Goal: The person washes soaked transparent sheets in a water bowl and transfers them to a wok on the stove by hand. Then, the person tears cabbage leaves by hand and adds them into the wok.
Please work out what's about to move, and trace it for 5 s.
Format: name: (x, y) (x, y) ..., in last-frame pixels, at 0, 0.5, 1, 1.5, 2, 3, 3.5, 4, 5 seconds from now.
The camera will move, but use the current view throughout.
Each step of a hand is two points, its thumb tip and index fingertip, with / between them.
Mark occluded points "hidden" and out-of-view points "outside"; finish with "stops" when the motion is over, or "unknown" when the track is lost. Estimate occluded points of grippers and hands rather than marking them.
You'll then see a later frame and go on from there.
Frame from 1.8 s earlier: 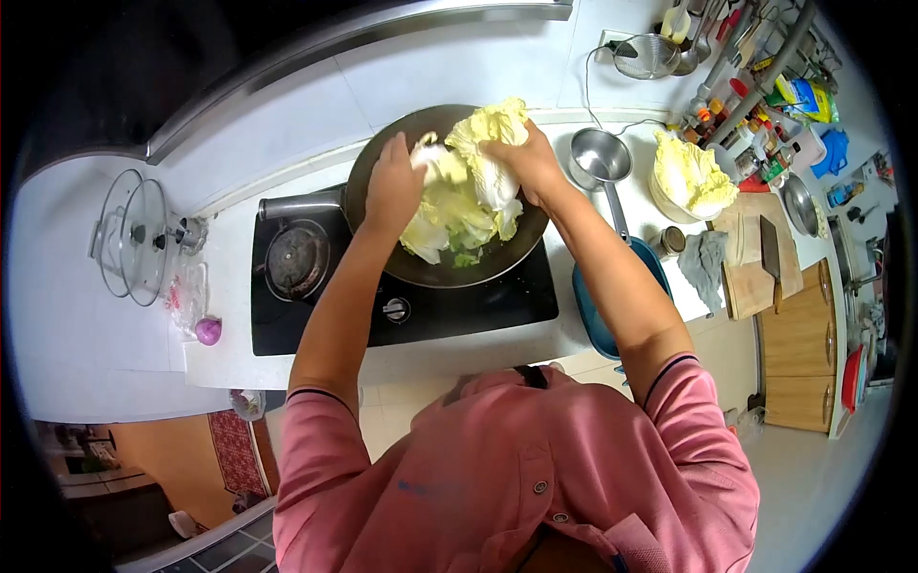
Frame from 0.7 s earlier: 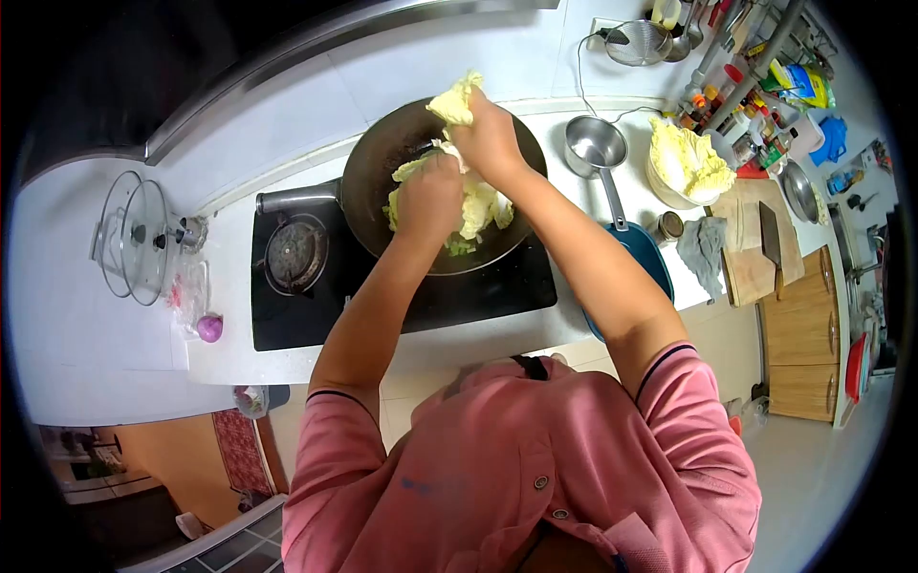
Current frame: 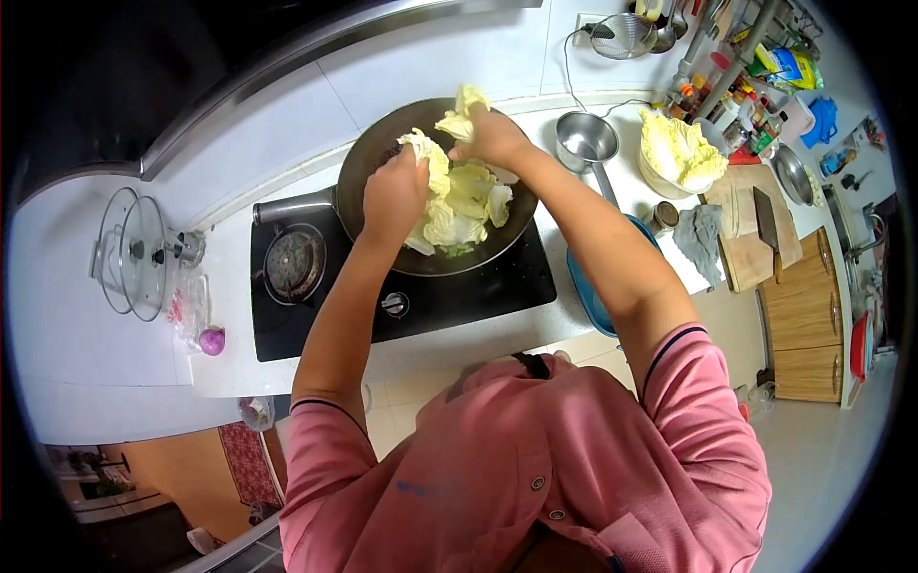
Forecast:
pale yellow cabbage leaves: (445, 139) (450, 161) (455, 170) stops
broad napa cabbage leaves: (681, 148) (681, 148) (681, 148) (681, 148) (685, 152) (583, 152) (464, 156) (451, 170) (453, 188)
left hand: (422, 166)/(412, 160) (442, 194)/(435, 193) (445, 217)/(444, 196) (539, 178)/(539, 166) (664, 227)/(666, 216) (573, 165)/(565, 160) (468, 187)/(463, 180) (446, 206)/(439, 188) (474, 230)/(468, 237)
right hand: (470, 143)/(471, 121) (466, 144)/(476, 113) (513, 151)/(510, 141) (655, 187)/(651, 186) (704, 174)/(726, 166) (628, 165)/(615, 128) (495, 154)/(487, 133) (452, 168)/(445, 149) (436, 202)/(444, 182)

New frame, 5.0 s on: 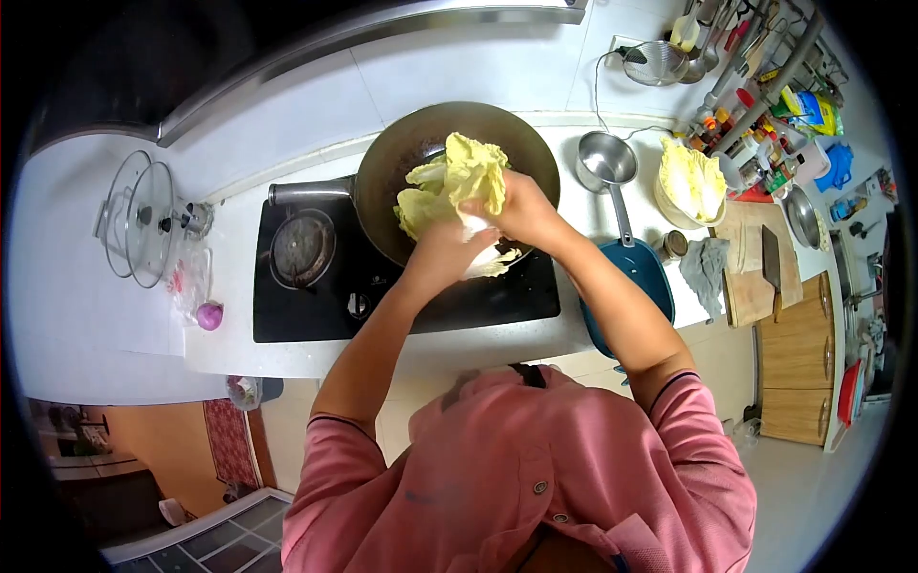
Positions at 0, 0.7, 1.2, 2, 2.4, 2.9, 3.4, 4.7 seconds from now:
bunch of round transparent sheets: hidden hidden hidden (612, 312) (618, 309) (625, 301) (632, 290) (658, 293)
left hand: (491, 238)/(484, 244) (419, 186)/(400, 162) (565, 259)/(568, 240) (602, 322)/(609, 292) (611, 321)/(609, 298) (622, 308)/(614, 286) (626, 285)/(618, 275) (639, 279)/(639, 262)
right hand: (459, 206)/(468, 187) (506, 166)/(521, 154) (628, 256)/(630, 247) (610, 322)/(617, 294) (615, 328)/(622, 293) (619, 308)/(613, 297) (635, 288)/(627, 287) (668, 297)/(661, 286)

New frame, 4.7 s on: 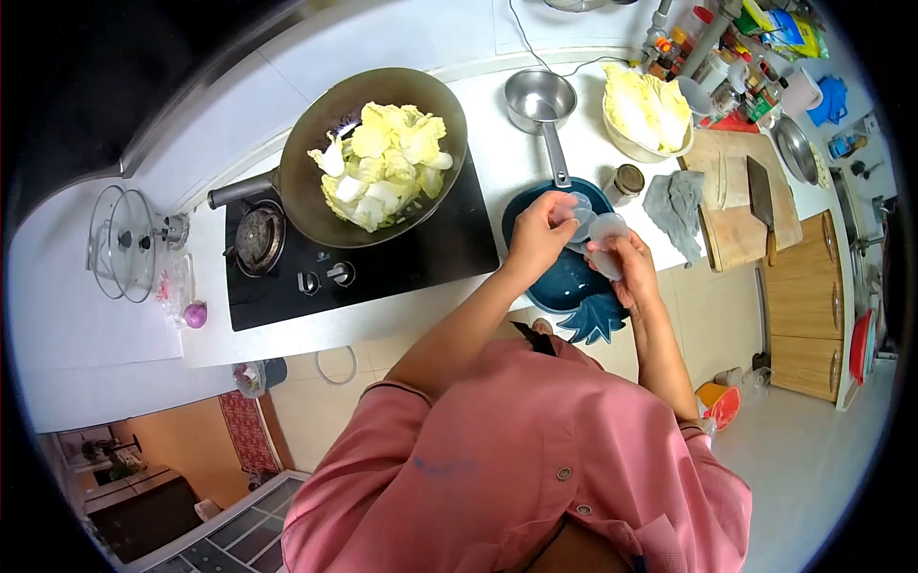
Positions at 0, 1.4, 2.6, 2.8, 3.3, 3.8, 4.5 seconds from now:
bunch of round transparent sheets: (598, 236) (528, 182) (400, 103) (402, 147) (392, 156) (385, 109) (383, 113)
left hand: (573, 222)/(570, 202) (432, 142)/(439, 155) (339, 181)/(339, 173) (334, 179)/(333, 171) (337, 155)/(339, 145) (350, 165)/(349, 139) (352, 158)/(356, 134)
right hand: (611, 241)/(603, 228) (536, 177)/(524, 169) (394, 105)/(406, 108) (384, 134)/(398, 142) (388, 162)/(397, 169) (385, 116)/(398, 121) (378, 113)/(383, 108)

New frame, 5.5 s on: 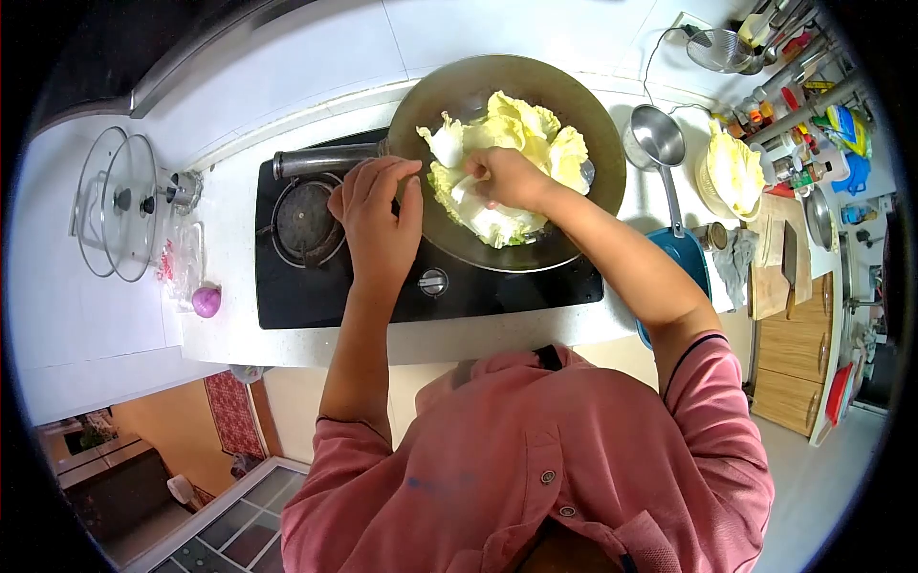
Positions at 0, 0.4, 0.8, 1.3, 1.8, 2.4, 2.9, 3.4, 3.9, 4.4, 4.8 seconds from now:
bunch of round transparent sheets: (473, 183) (486, 134) (472, 139) (473, 109) (506, 107) (500, 130) (503, 135) (520, 159) (569, 166) (564, 108) (528, 106)
left hand: (410, 183)/(415, 168) (404, 228)/(406, 214) (382, 252)/(383, 240) (383, 254)/(384, 243) (393, 253)/(395, 241) (399, 258)/(401, 248) (416, 259)/(419, 248) (436, 259)/(441, 246) (474, 245)/(481, 234) (481, 264)/(490, 252) (443, 284)/(449, 274)
right hand: (481, 193)/(473, 179) (495, 136)/(494, 129) (473, 154)/(481, 134) (473, 110)/(478, 110) (508, 110)/(506, 113) (505, 131)/(511, 142) (510, 141)/(522, 151) (527, 171)/(527, 161) (574, 163)/(570, 150) (576, 104)/(575, 102) (536, 99)/(538, 97)

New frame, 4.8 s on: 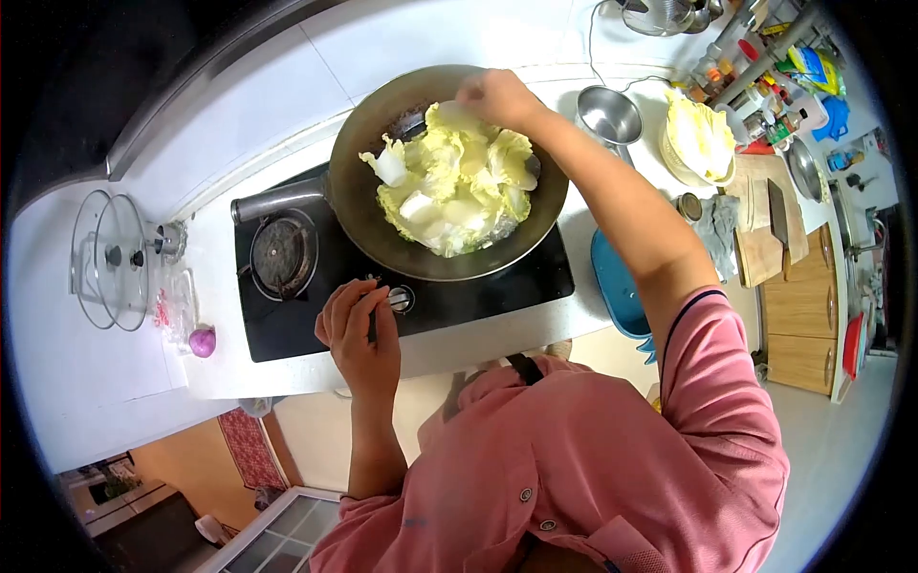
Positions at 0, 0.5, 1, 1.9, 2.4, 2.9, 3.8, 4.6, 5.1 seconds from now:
bunch of round transparent sheets: (456, 113) (448, 137) (434, 146) hidden hidden hidden hidden hidden hidden
white-stemmed cabbage leaf: hidden hidden hidden hidden hidden (727, 149) (722, 137) (581, 214) (501, 237)
left hand: (383, 301)/(385, 292) (383, 307)/(383, 297) (380, 312)/(380, 303) (377, 310)/(379, 299) (492, 274)/(500, 261) (637, 274)/(646, 262) (685, 262)/(691, 252) (584, 226)/(572, 223) (490, 250)/(482, 245)
right hand: (462, 104)/(465, 102) (457, 132)/(455, 129) (453, 139)/(447, 140) (465, 127)/(467, 122) (673, 133)/(671, 135) (719, 188)/(719, 186) (727, 155)/(737, 134) (613, 229)/(608, 212) (518, 248)/(511, 241)

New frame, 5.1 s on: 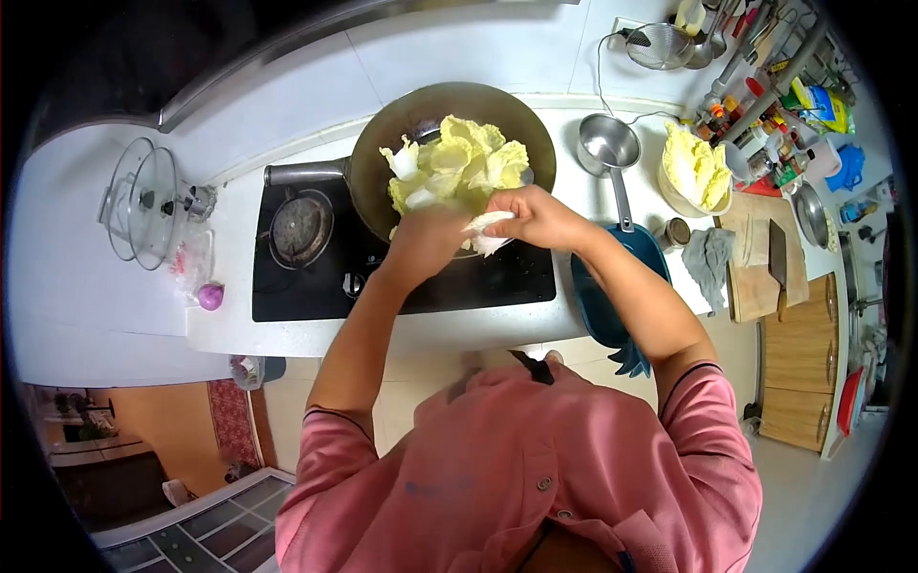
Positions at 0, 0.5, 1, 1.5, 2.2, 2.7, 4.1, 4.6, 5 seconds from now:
white-stemmed cabbage leaf: (485, 229) (504, 117) (487, 138) (487, 138) (487, 138) (487, 138) hidden hidden hidden
large ruffled cabbage leaves: (696, 166) (696, 166) (696, 166) (697, 168) (697, 161) (755, 159) (501, 73) (543, 89) (549, 91)
left hand: (469, 233)/(463, 229) (397, 126)/(393, 126) (442, 179)/(432, 184) (629, 230)/(631, 219) (646, 238)/(646, 228) (661, 245)/(661, 237) (464, 205)/(463, 198) (497, 212)/(494, 194) (495, 225)/(479, 230)
right hand: (491, 231)/(486, 226) (506, 109)/(507, 107) (579, 140)/(575, 130) (708, 194)/(726, 180) (713, 178)/(717, 164) (755, 172)/(762, 161) (501, 92)/(492, 91) (544, 106)/(538, 102) (553, 106)/(544, 99)

